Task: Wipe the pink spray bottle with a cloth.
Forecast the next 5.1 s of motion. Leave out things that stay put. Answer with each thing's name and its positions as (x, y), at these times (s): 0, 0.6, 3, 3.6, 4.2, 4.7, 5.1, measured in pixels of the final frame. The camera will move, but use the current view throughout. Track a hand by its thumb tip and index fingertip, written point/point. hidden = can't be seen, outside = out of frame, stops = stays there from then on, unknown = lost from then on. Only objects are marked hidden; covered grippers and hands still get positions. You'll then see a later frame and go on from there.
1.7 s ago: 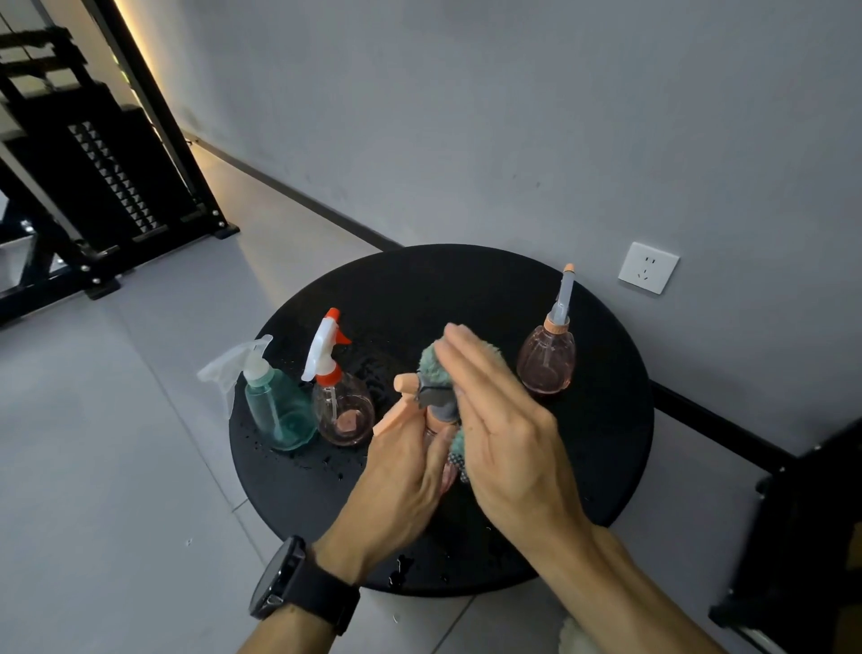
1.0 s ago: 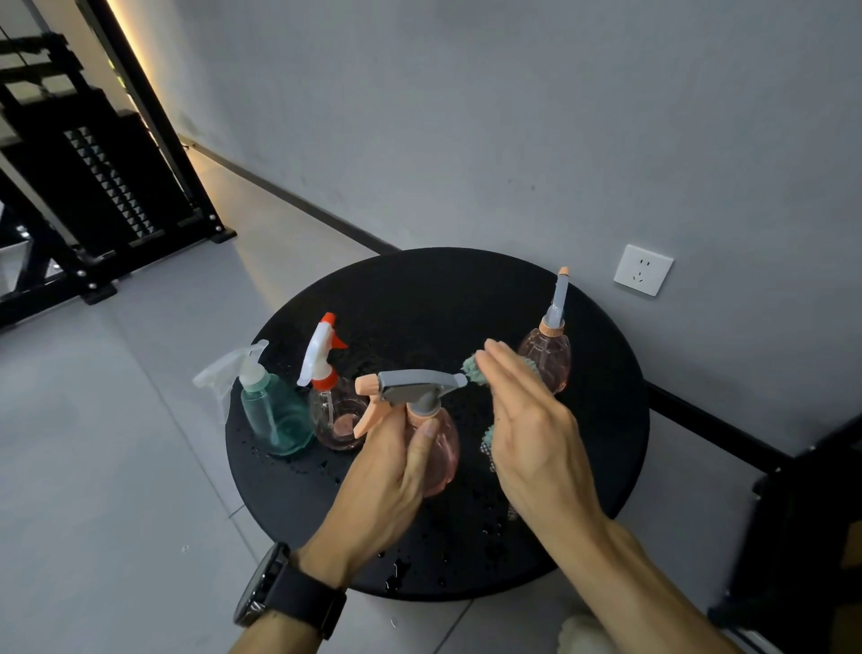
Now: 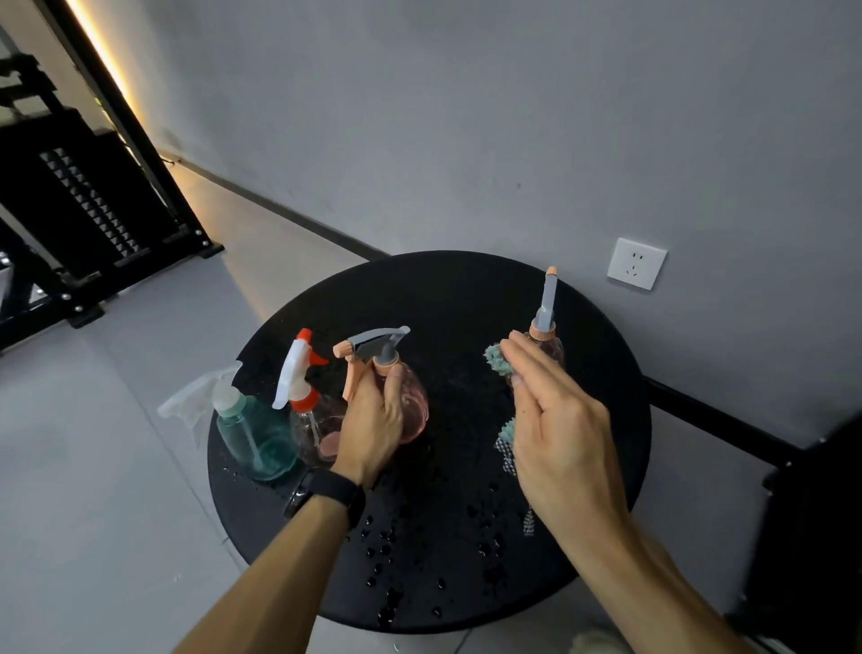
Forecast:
pink spray bottle: (544, 344) (544, 344) (546, 374) (403, 519) (287, 529) (292, 521) (248, 544)
green cloth: (501, 371) (497, 374) (548, 355) (398, 442) (357, 458) (385, 401) (336, 429)
left hand: (398, 363)/(394, 358) (402, 379)/(374, 358) (512, 348)/(509, 331) (400, 406)/(395, 398) (334, 408)/(391, 405) (352, 409)/(400, 411) (328, 400)/(387, 413)
right hand: (518, 380)/(508, 341) (516, 385)/(504, 346) (571, 367)/(559, 324) (422, 443)/(394, 396) (327, 516)/(332, 396) (380, 404)/(368, 362) (338, 458)/(313, 399)

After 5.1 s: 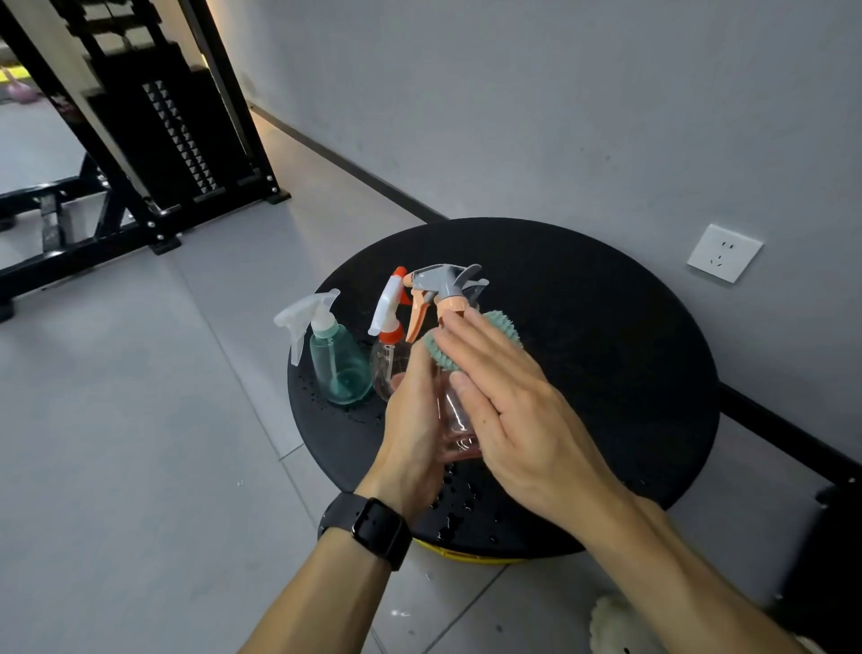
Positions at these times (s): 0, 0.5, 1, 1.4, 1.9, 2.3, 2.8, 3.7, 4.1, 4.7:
pink spray bottle: (455, 391) (490, 392) (458, 369) (494, 386) (462, 358) (494, 370) (471, 349) (525, 366) (477, 338) (506, 364)
green cloth: (458, 345) (489, 330) (478, 347) (491, 324) (487, 341) (497, 317) (490, 336) (535, 310) (510, 327) (520, 310)
left hand: (446, 322)/(494, 344) (478, 337)/(520, 352) (440, 320)/(490, 323) (473, 337)/(522, 337) (444, 322)/(498, 324) (482, 338)/(527, 339) (464, 324)/(507, 319) (524, 344)/(556, 349) (458, 315)/(507, 310) (498, 337)/(527, 333)
right hand: (459, 371)/(439, 316) (504, 338)/(489, 294) (489, 369)/(480, 306) (510, 334)/(498, 284) (499, 362)/(491, 299) (515, 332)/(508, 275) (500, 356)/(494, 297) (551, 322)/(543, 268) (525, 343)/(527, 283) (538, 322)/(525, 271)

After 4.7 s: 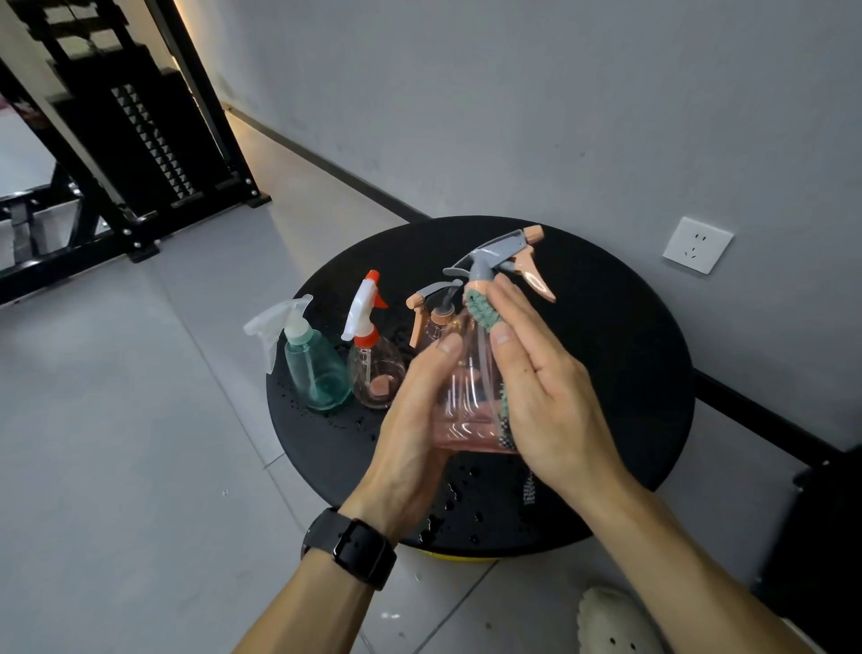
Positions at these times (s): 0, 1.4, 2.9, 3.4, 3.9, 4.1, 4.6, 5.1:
pink spray bottle: (473, 367) (444, 360) (481, 373) (456, 358) (480, 370) (451, 360) (481, 372) (449, 358)
green cloth: (482, 313) (460, 341) (485, 318) (472, 325) (490, 314) (470, 328) (491, 312) (480, 330)
left hand: (463, 340)/(494, 334) (441, 326)/(477, 328) (481, 345)/(519, 338) (448, 327)/(487, 329) (477, 339)/(505, 352) (444, 332)/(480, 337) (475, 338)/(515, 349) (444, 322)/(479, 329)
right hand: (499, 325)/(487, 273) (471, 353)/(466, 293) (501, 330)/(487, 280) (486, 338)/(478, 279) (508, 326)/(494, 276) (481, 344)/(480, 282) (509, 321)/(498, 268) (491, 337)/(485, 280)

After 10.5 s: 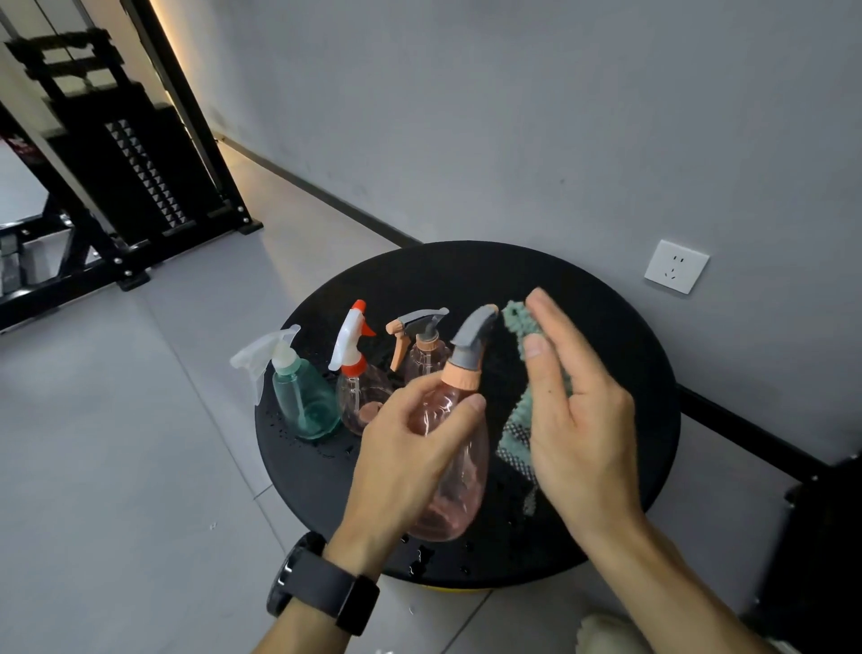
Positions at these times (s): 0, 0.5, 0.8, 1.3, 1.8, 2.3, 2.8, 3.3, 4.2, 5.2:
pink spray bottle: (451, 438) (439, 440) (440, 446) (436, 458) (466, 460) (449, 447) (439, 435) (436, 434) (451, 450) (462, 474)
green cloth: (521, 391) (481, 407) (506, 380) (452, 390) (488, 360) (473, 367) (468, 378) (467, 387) (503, 379) (457, 356)
left hand: (484, 397)/(472, 372) (476, 423)/(476, 399) (478, 439)/(468, 412) (464, 423)/(463, 424) (471, 404)/(490, 411) (446, 382)/(470, 385) (425, 366)/(460, 373) (419, 370)/(458, 376) (449, 379)/(453, 382) (455, 387)/(503, 383)
right hand: (532, 344)/(528, 293) (472, 380)/(448, 341) (507, 355)/(481, 322) (457, 378)/(431, 335) (499, 360)/(490, 308) (483, 374)/(472, 322) (483, 372)/(470, 325) (481, 371)/(475, 325) (504, 337)/(498, 292) (470, 369)/(453, 307)

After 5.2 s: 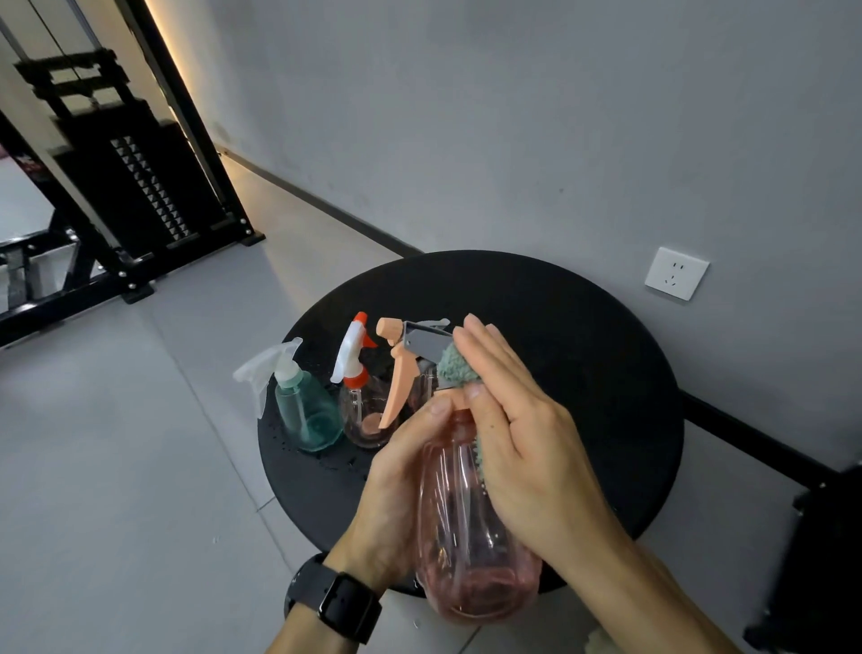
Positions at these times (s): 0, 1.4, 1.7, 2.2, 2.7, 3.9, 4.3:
pink spray bottle: (465, 488) (463, 489) (473, 472) (514, 424) (508, 391) (515, 363) (515, 363)
green cloth: (458, 369) (457, 394) (505, 405) (623, 359) (636, 354) (485, 377) (432, 442)
left hand: (456, 401)/(504, 396) (454, 414)/(490, 414) (468, 396)/(490, 387) (516, 395)/(515, 371) (522, 359)/(504, 346) (499, 381)/(529, 367) (416, 399)/(441, 393)
right hand: (471, 382)/(454, 321) (480, 401)/(451, 345) (526, 416)/(509, 359) (639, 373)/(632, 322) (650, 367)/(644, 316) (507, 406)/(492, 347) (449, 421)/(457, 357)

